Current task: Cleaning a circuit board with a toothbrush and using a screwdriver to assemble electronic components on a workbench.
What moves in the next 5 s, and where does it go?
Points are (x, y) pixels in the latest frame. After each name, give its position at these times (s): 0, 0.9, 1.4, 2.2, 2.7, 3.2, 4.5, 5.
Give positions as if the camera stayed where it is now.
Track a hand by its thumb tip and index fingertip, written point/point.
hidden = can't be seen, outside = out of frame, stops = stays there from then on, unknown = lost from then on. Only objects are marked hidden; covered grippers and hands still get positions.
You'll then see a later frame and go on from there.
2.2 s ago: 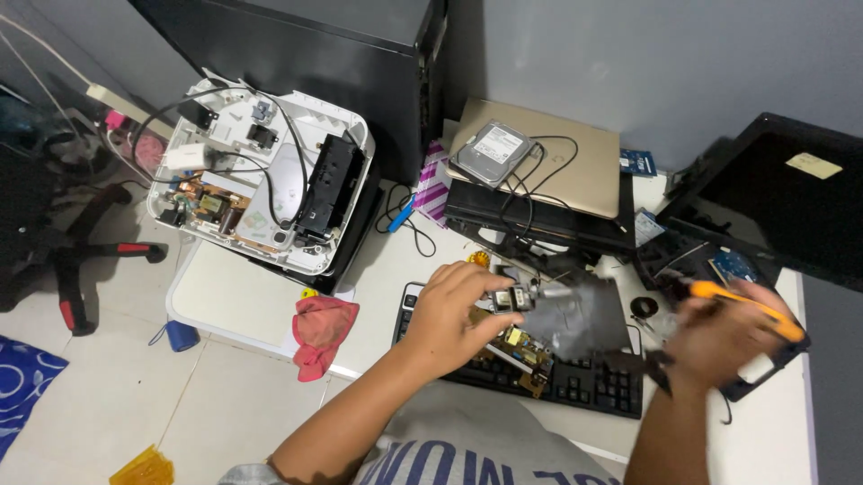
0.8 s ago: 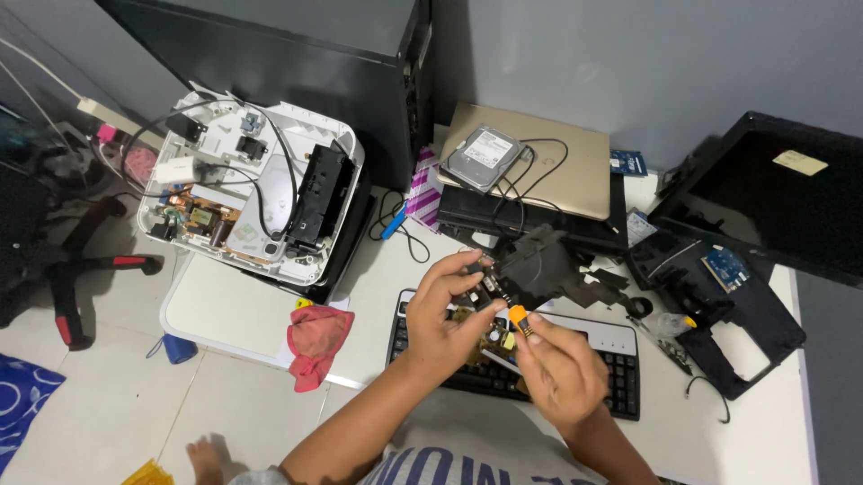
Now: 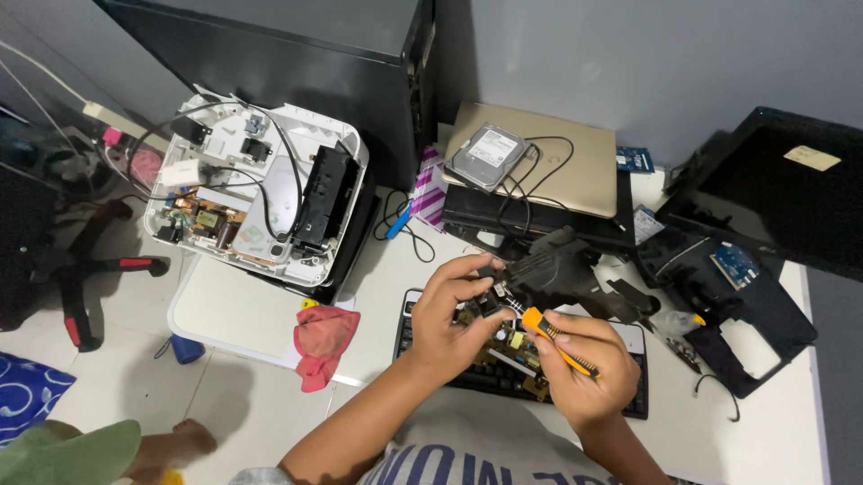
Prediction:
orange and black screwdriver: (550, 334) (559, 338) (557, 322) (461, 364) (477, 334) (534, 312) (544, 323) (548, 329)
black plastic insulating cover: (553, 269) (556, 267) (549, 257) (497, 236) (495, 263) (549, 265) stops
green circuit board: (492, 292) (495, 288) (485, 269) (453, 247) (466, 264) (463, 286) stops
left hand: (512, 314)/(492, 284) (516, 309)/(491, 283) (507, 282)/(485, 261) (458, 255)/(440, 251) (473, 275)/(452, 262) (522, 306)/(522, 275) (518, 294)/(521, 293) (536, 300)/(536, 291)
right hand: (540, 336)/(561, 339) (544, 335)/(563, 346) (552, 320)/(555, 305) (459, 369)/(460, 371) (468, 349)/(464, 347) (535, 286)/(533, 282) (533, 324)/(531, 300) (546, 322)/(541, 313)

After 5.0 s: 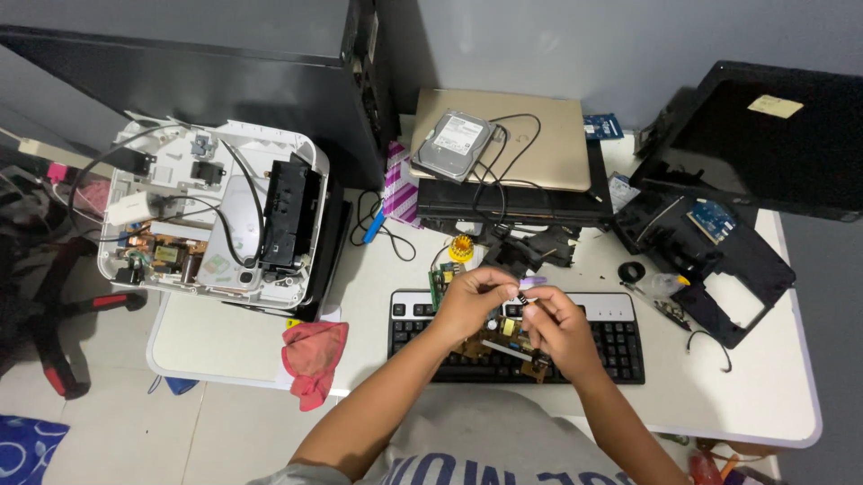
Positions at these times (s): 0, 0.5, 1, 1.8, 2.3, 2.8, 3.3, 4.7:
orange and black screwdriver: (534, 313) (548, 312) (516, 315) (537, 327) (552, 335) (549, 319) (546, 310) (554, 317)
black plastic insulating cover: (529, 249) (523, 252) (505, 240) (548, 251) (551, 258) (549, 243) (549, 246) (533, 254)
green circuit board: (444, 282) (444, 282) (475, 279) (502, 305) (498, 309) (499, 302) (502, 300) (503, 311)
left hand: (518, 287)/(518, 277) (491, 304)/(480, 284) (468, 282)/(471, 266) (499, 312)/(499, 285) (497, 320)/(501, 288) (499, 311)/(494, 275) (505, 319)/(501, 280) (474, 292)/(481, 259)
right hand: (531, 307)/(525, 298) (554, 307)/(545, 290) (519, 327)/(510, 293) (535, 337)/(522, 304) (535, 333)/(519, 307) (535, 321)/(515, 299) (515, 313)/(515, 295) (518, 322)/(543, 293)

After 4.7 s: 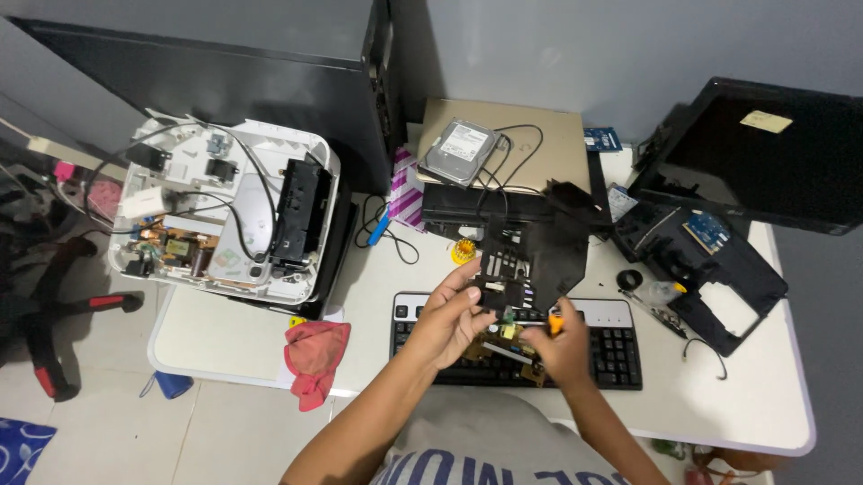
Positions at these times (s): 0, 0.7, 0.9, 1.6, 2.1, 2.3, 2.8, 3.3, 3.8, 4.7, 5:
orange and black screwdriver: (556, 323) (548, 327) (556, 329) (522, 341) (521, 339) (519, 339) (525, 339) (529, 339) (525, 331) (549, 346) (564, 342)
black plastic insulating cover: (537, 259) (533, 276) (534, 273) (472, 298) (460, 298) (456, 296) (467, 303) (470, 305) (478, 283) (518, 303) (531, 296)
green circuit board: (507, 313) (501, 315) (503, 314) (484, 344) (490, 349) (490, 350) (499, 356) (498, 358) (494, 351) (507, 358) (519, 352)
left hand: (479, 293)/(486, 263) (497, 315)/(483, 289) (498, 313)/(490, 282) (481, 275)/(491, 275) (492, 262)/(502, 264) (493, 265)/(504, 267) (492, 270)/(503, 273) (493, 267)/(505, 271) (484, 271)/(498, 275) (493, 330)/(502, 292) (506, 324)/(513, 288)
right hand: (520, 328)/(545, 300) (518, 333)/(520, 317) (520, 329)/(525, 313) (503, 338)/(500, 338) (498, 335)/(498, 339) (497, 335)/(496, 339) (499, 339)/(499, 342) (502, 339)/(505, 349) (502, 338)/(503, 337) (511, 344)/(512, 336) (523, 343)/(525, 326)

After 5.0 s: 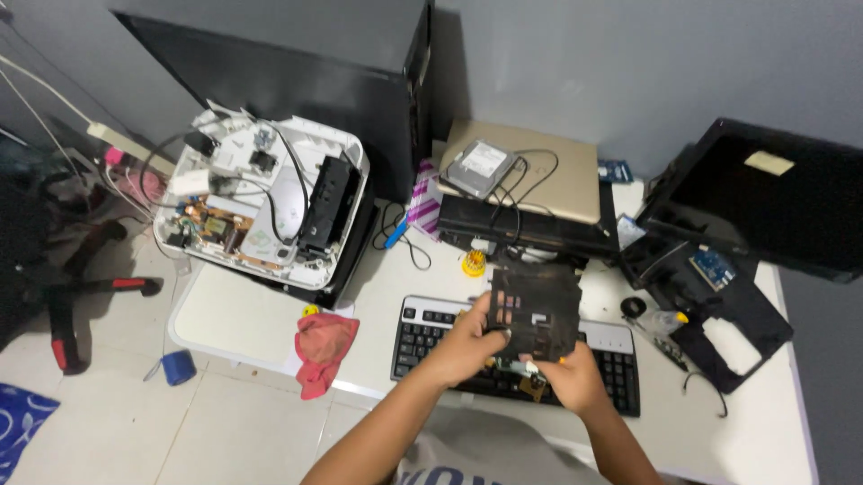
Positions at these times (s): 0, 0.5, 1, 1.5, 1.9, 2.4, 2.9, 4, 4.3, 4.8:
orange and black screwdriver: (562, 360) (561, 344) (560, 328) (558, 312) (516, 333) (516, 345) (523, 344) (518, 354) (508, 358) (519, 372)
black plastic insulating cover: (534, 310) (542, 319) (547, 295) (505, 245) (494, 226) (489, 276) (480, 282) stops
green circuit board: (518, 364) (523, 364) (529, 349) (496, 302) (486, 339) (483, 344) (488, 340) (486, 342) (485, 354) (486, 365)
left hand: (507, 333)/(517, 299) (507, 332)/(521, 296) (515, 329)/(518, 289) (486, 293)/(486, 262) (475, 279)/(477, 277) (463, 293)/(463, 290) (479, 321)/(478, 316) (476, 332)/(476, 325) (473, 333)/(473, 326) (480, 348)/(477, 339)
right hand: (522, 357)/(526, 341) (525, 354)/(531, 335) (547, 322)/(545, 315) (540, 306)/(534, 293) (489, 342)/(491, 325) (492, 338)/(499, 326) (494, 334)/(497, 327) (494, 350)/(495, 346) (492, 350)/(499, 341) (496, 363)/(494, 361)

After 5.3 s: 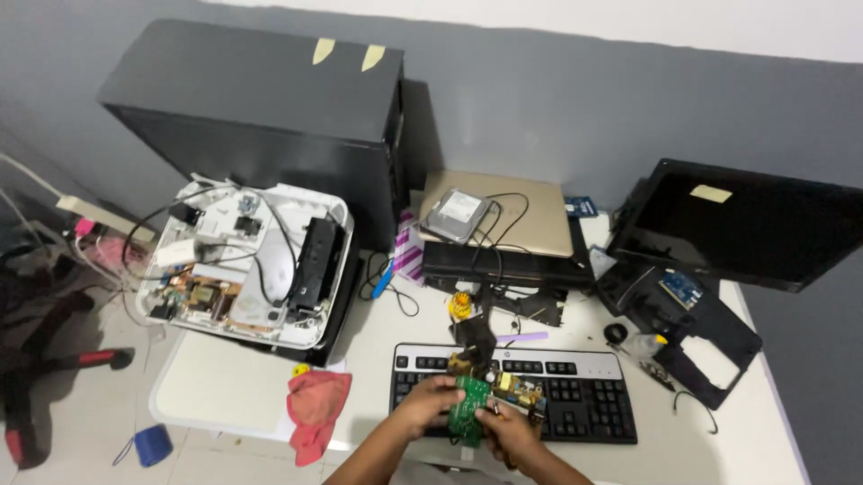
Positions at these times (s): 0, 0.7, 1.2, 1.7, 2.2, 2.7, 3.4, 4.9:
orange and black screwdriver: (495, 411) (534, 375) (544, 383) (546, 387) stops
green circuit board: (469, 410) (461, 399) (454, 361) (466, 342) (468, 347) (454, 337) (465, 333) (467, 225)
purple toothbrush: (520, 337) (520, 337) (520, 337) (489, 338) (492, 314) (438, 336) (506, 303) (539, 222)
left hand: (463, 393)/(458, 385) (444, 384)/(444, 380) (436, 348)/(438, 349) (450, 335)/(448, 335) (445, 339)/(449, 336) (428, 325)/(439, 324) (443, 308)/(448, 313) (448, 225)/(445, 225)
right hand: (477, 411)/(477, 413) (525, 379)/(524, 359) (530, 367)/(532, 350) (503, 345)/(497, 332) (531, 326)/(533, 326) (487, 354)/(474, 327) (523, 346)/(508, 324) (562, 289)/(550, 266)

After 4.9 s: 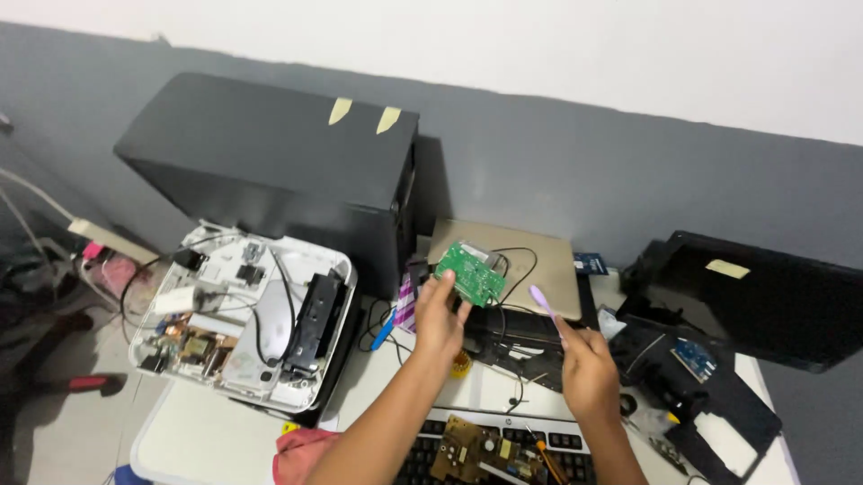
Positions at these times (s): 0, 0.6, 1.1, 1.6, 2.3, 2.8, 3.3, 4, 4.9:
green circuit board: (471, 275) (479, 275) (502, 290) (492, 306) (495, 337) (516, 320) (500, 340) (470, 325) (495, 321)
purple toothbrush: (546, 306) (518, 279) (558, 314) (542, 330) (506, 334) (516, 310) (509, 339) (524, 307) (512, 273)
left hand: (452, 275)/(449, 273) (447, 269)/(452, 267) (464, 286)/(474, 280) (456, 303)/(464, 298) (474, 300)/(475, 304) (501, 322)/(485, 301) (479, 310)/(496, 320) (470, 296)/(470, 310) (466, 295)/(473, 298)
right hand: (566, 346)/(555, 321) (530, 322)/(522, 292) (574, 351)/(566, 317) (550, 368)/(547, 337) (540, 357)/(524, 339) (527, 325)/(517, 321) (512, 347)/(504, 327) (542, 341)/(537, 328) (506, 301)/(505, 295)

